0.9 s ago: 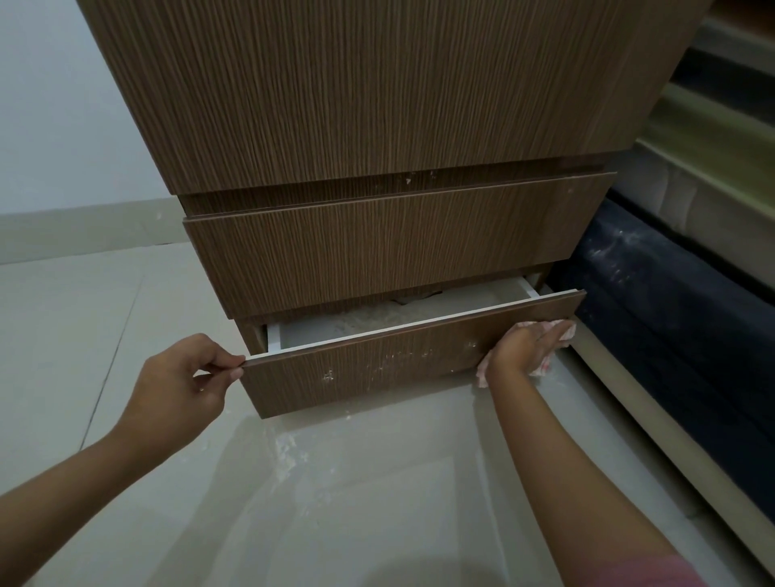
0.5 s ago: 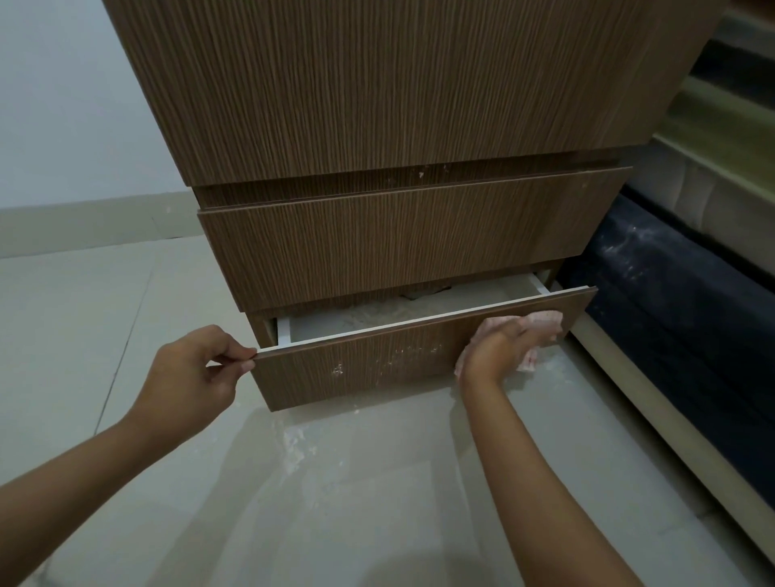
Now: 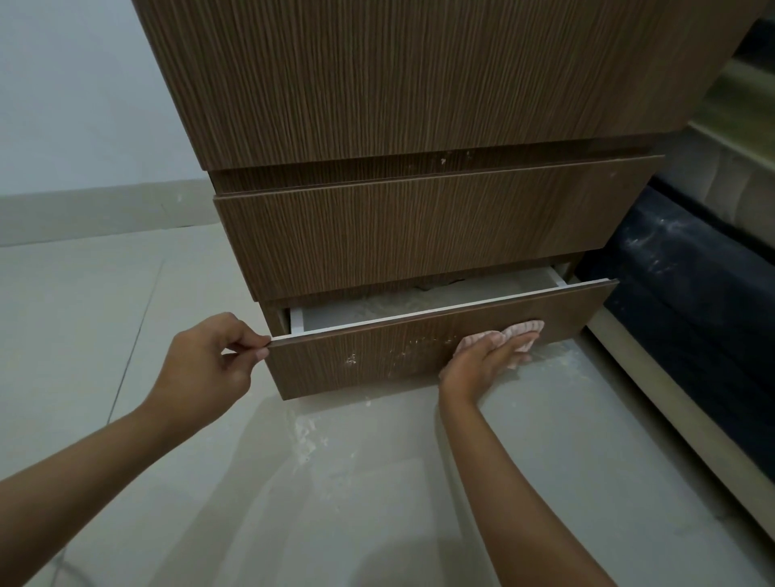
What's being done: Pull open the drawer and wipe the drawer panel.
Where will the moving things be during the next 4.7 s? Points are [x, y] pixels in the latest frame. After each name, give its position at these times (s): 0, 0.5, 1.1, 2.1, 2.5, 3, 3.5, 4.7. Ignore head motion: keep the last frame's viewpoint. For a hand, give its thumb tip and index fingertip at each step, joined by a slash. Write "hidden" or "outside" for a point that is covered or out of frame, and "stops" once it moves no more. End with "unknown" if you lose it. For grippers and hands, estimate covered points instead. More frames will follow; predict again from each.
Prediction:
pink-and-white checked rag: [499, 340] [456, 335] [456, 339] [422, 362] [383, 347] [385, 348] [366, 364] [387, 345]
brown wood-grain drawer: [436, 343] [440, 341] [441, 336] [443, 334] [443, 333] [446, 333] [444, 331] [446, 325]
left hand: [260, 350]/[262, 349] [260, 350]/[263, 347] [258, 344]/[261, 339] [259, 341]/[263, 338] [260, 342]/[263, 337] [261, 341]/[264, 337] [261, 342]/[265, 339] [258, 338]/[263, 333]
right hand: [503, 334]/[535, 334] [427, 328]/[480, 317] [443, 332]/[483, 328] [419, 360]/[455, 349] [366, 352]/[411, 331] [355, 351]/[401, 319] [339, 352]/[401, 342] [374, 328]/[431, 325]

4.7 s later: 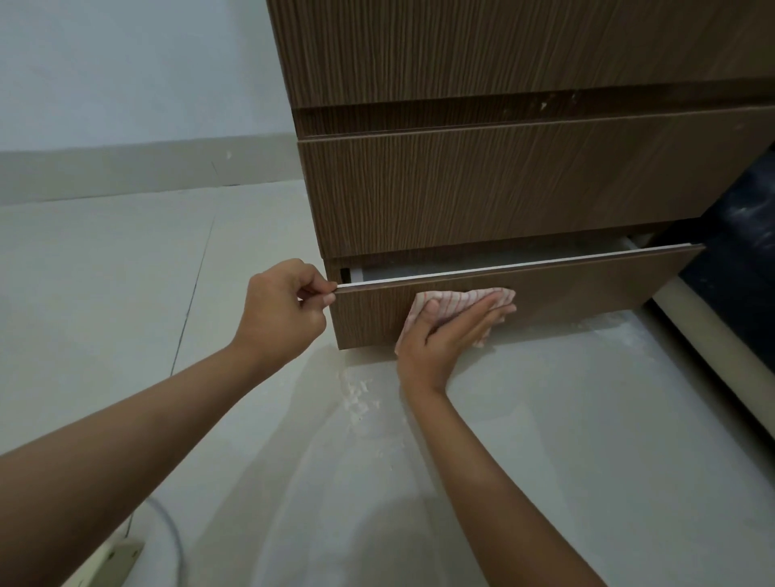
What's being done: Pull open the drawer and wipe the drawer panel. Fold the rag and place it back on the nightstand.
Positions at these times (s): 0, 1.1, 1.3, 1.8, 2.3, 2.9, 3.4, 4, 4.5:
pink-and-white checked rag: [451, 312] [435, 304] [423, 319] [391, 360] [409, 366] [394, 287] outside hidden hidden
left hand: [323, 297]/[329, 291] [329, 277]/[330, 266] [336, 289]/[331, 266] [364, 322]/[374, 278] [405, 318]/[411, 311] [388, 228]/[393, 216] outside unknown
right hand: [439, 294]/[497, 293] [446, 291]/[472, 279] [430, 302]/[446, 285] [393, 331]/[388, 315] [436, 352]/[435, 330] [411, 284]/[423, 248] [537, 2]/outside unknown

